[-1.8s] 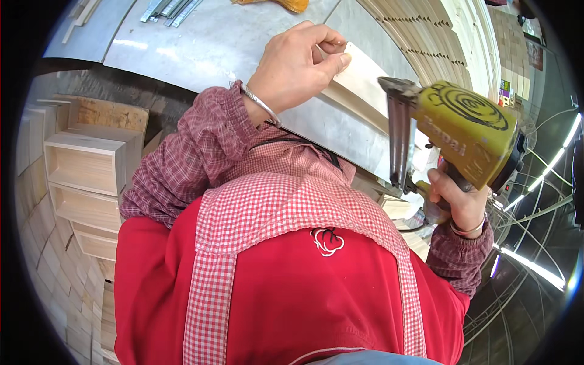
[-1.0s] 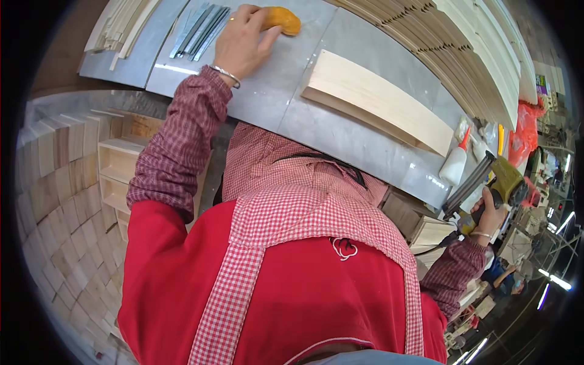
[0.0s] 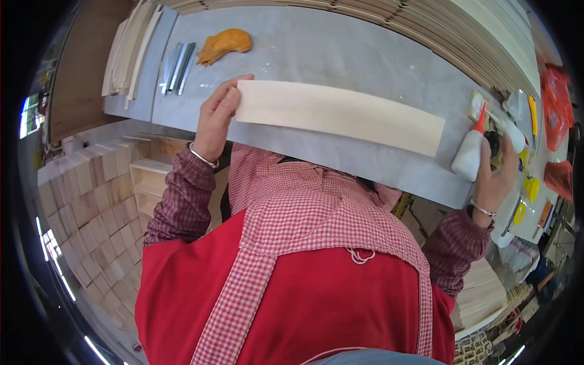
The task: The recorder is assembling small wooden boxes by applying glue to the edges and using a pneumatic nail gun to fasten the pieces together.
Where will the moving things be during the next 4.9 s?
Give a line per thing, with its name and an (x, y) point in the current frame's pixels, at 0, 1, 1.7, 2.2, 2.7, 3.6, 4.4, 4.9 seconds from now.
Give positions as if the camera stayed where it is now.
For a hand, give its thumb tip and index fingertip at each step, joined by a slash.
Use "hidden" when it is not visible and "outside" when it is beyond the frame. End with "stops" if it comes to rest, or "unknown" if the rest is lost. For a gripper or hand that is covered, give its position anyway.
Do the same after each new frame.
rectangular wooden box frame: (341, 113) (483, 99) (496, 88) (434, 69) (362, 79) stops
orange cloth: (224, 45) (266, 108) (365, 111) (299, 87) (242, 38) (244, 45) (249, 42) (249, 42)
white glue bottle with red nozzle: (469, 151) (469, 151) (469, 151) (469, 151) (469, 151) (469, 151) (504, 133) (409, 79)
left hand: (237, 90)/(249, 79) (287, 126)/(298, 116) (368, 135)/(390, 133) (310, 113)/(328, 104) (243, 48)/(246, 33) (248, 49)/(236, 38) (245, 74)/(244, 62) (280, 102)/(276, 84)
right hand: (483, 147)/(503, 134) (481, 169)/(489, 159) (490, 171)/(502, 159) (461, 161)/(476, 147) (389, 119)/(392, 107) (489, 146)/(496, 139) (511, 148)/(508, 141) (440, 76)/(432, 69)

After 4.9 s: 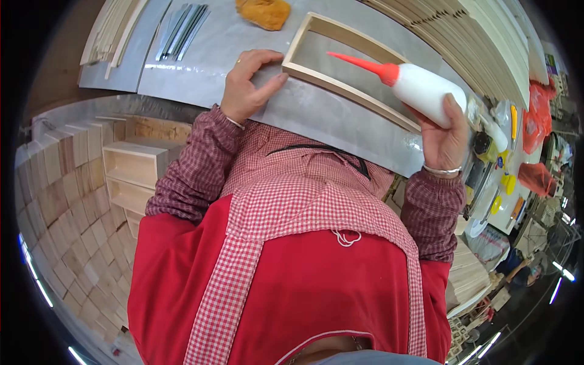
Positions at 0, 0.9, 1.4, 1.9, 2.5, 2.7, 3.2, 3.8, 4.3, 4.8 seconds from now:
white glue bottle with red nozzle: (422, 91) (368, 69) (379, 37) (395, 17) (455, 68) (475, 93) (495, 129) (487, 152) (470, 158) (397, 89)
left hand: (282, 78)/(282, 58) (293, 78)/(293, 67) (293, 77)/(293, 65) (291, 79)/(291, 66) (290, 73)/(290, 59) (293, 70)/(294, 57) (287, 62)/(286, 48) (280, 58)/(276, 45) (279, 64)/(275, 51) (301, 76)/(300, 65)
right hand: (451, 98)/(441, 87) (417, 77)/(421, 65) (425, 56)/(435, 41) (431, 38)/(444, 28) (473, 85)/(482, 77) (486, 107)/(495, 100) (500, 140)/(505, 137) (490, 163)/(498, 159) (477, 171)/(486, 160) (420, 98)/(440, 76)

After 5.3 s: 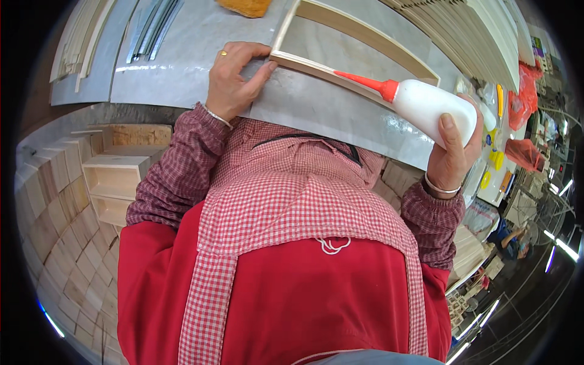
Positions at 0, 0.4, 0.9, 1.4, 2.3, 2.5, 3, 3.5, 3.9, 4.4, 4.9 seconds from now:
white glue bottle with red nozzle: (427, 109) (453, 144) (468, 153) (470, 128) (454, 118) stops
thin striped wooden panel: hidden hidden hidden hidden (486, 257) (488, 257) (500, 161) (453, 138) (429, 154) (426, 40) (419, 44)
left hand: (272, 66)/(270, 53) (257, 55)/(253, 42) (251, 41)/(245, 30) (265, 27)/(261, 6) (246, 18)/(245, 2) (240, 16)/outside outside (476, 134)/(497, 78) (413, 204)/(421, 134) (404, 73)/(443, 43) (413, 79)/(449, 61)
right hand: (445, 117)/(460, 95) (467, 152)/(480, 140) (481, 161)/(490, 157) (468, 128)/(483, 141) (468, 253)/(475, 260) (469, 265)/(472, 271) (505, 238)/(503, 226) (486, 183)/(490, 170) (438, 185)/(441, 175) (442, 121)/(447, 109) (428, 106)/(433, 95)

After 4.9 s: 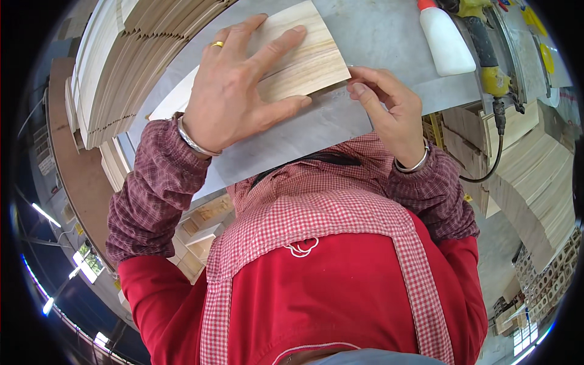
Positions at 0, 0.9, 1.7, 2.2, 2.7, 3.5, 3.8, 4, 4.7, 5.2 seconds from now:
thin striped wooden panel: (260, 68) (250, 84) (231, 135) (244, 122) (234, 131) (240, 140) (248, 122) (246, 121) (240, 94) (275, 55)
left hand: (296, 99)/(304, 33) (300, 91)/(295, 43) (205, 175)/(190, 163) (210, 165)/(201, 160) (204, 174)/(199, 170) (213, 182)/(208, 181) (212, 166)/(208, 163) (208, 164)/(205, 161) (269, 115)/(245, 63) (296, 99)/(289, 35)
right hand: (358, 90)/(351, 72) (353, 90)/(344, 81) (345, 120)/(339, 112) (365, 109)/(364, 99) (341, 107)/(341, 98) (365, 136)/(363, 128) (370, 110)/(368, 101) (360, 103)/(356, 98) (357, 84)/(353, 78) (372, 70)/(369, 63)

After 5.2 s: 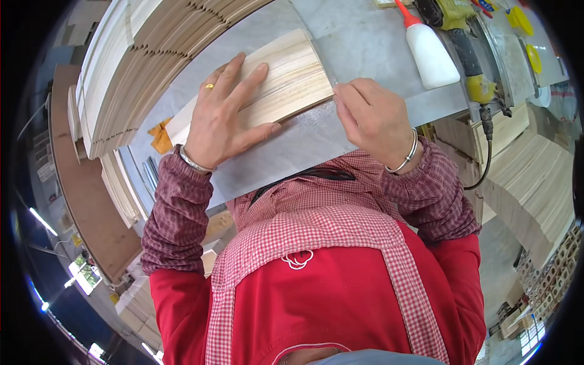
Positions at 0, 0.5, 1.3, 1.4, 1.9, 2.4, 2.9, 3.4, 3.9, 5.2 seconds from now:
yellow pneumatic nail gun: (461, 36) (461, 36) (464, 40) (479, 53) (383, 146) (365, 159) (364, 159) (347, 155) (302, 181) (255, 233)
thin striped wooden panel: (254, 88) (254, 112) (224, 159) (222, 158) (219, 160) (215, 164) (217, 162) (208, 166) (222, 168) (190, 229)
left hand: (275, 127)/(267, 68) (272, 120)/(264, 77) (276, 139)/(263, 91) (275, 140)/(262, 90) (275, 141)/(266, 90) (274, 142)/(264, 92) (275, 144)/(269, 94) (267, 147)/(263, 99) (273, 157)/(276, 103) (182, 163)/(179, 148)
right hand: (345, 98)/(340, 92) (379, 87)/(376, 76) (464, 74)/(476, 55) (470, 92)/(480, 74) (371, 196)/(382, 176) (351, 210)/(363, 191) (351, 211)/(363, 195) (340, 212)/(346, 188) (304, 234)/(309, 209) (262, 268)/(260, 241)

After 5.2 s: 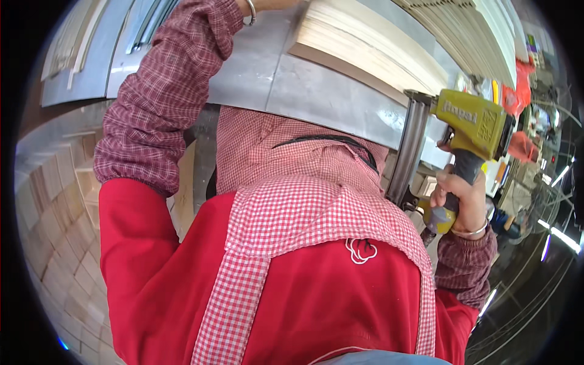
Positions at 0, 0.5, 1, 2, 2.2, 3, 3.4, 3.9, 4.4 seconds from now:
yellow pneumatic nail gun: (459, 141) (461, 153) (459, 140) (444, 122) (446, 126) (437, 137) (432, 142) (441, 145) (475, 152)
left hand: outside (306, 8)/(313, 9) (349, 3)/(352, 3) (382, 22)/(387, 22) (383, 22)/(388, 21) (384, 27)/(387, 20) (386, 31)/(388, 21) (399, 43)/(398, 29) (392, 53)/(392, 31)
right hand: (442, 181)/(440, 151) (443, 183)/(442, 162) (435, 175)/(436, 158) (418, 173)/(422, 154) (420, 176)/(422, 154) unknown

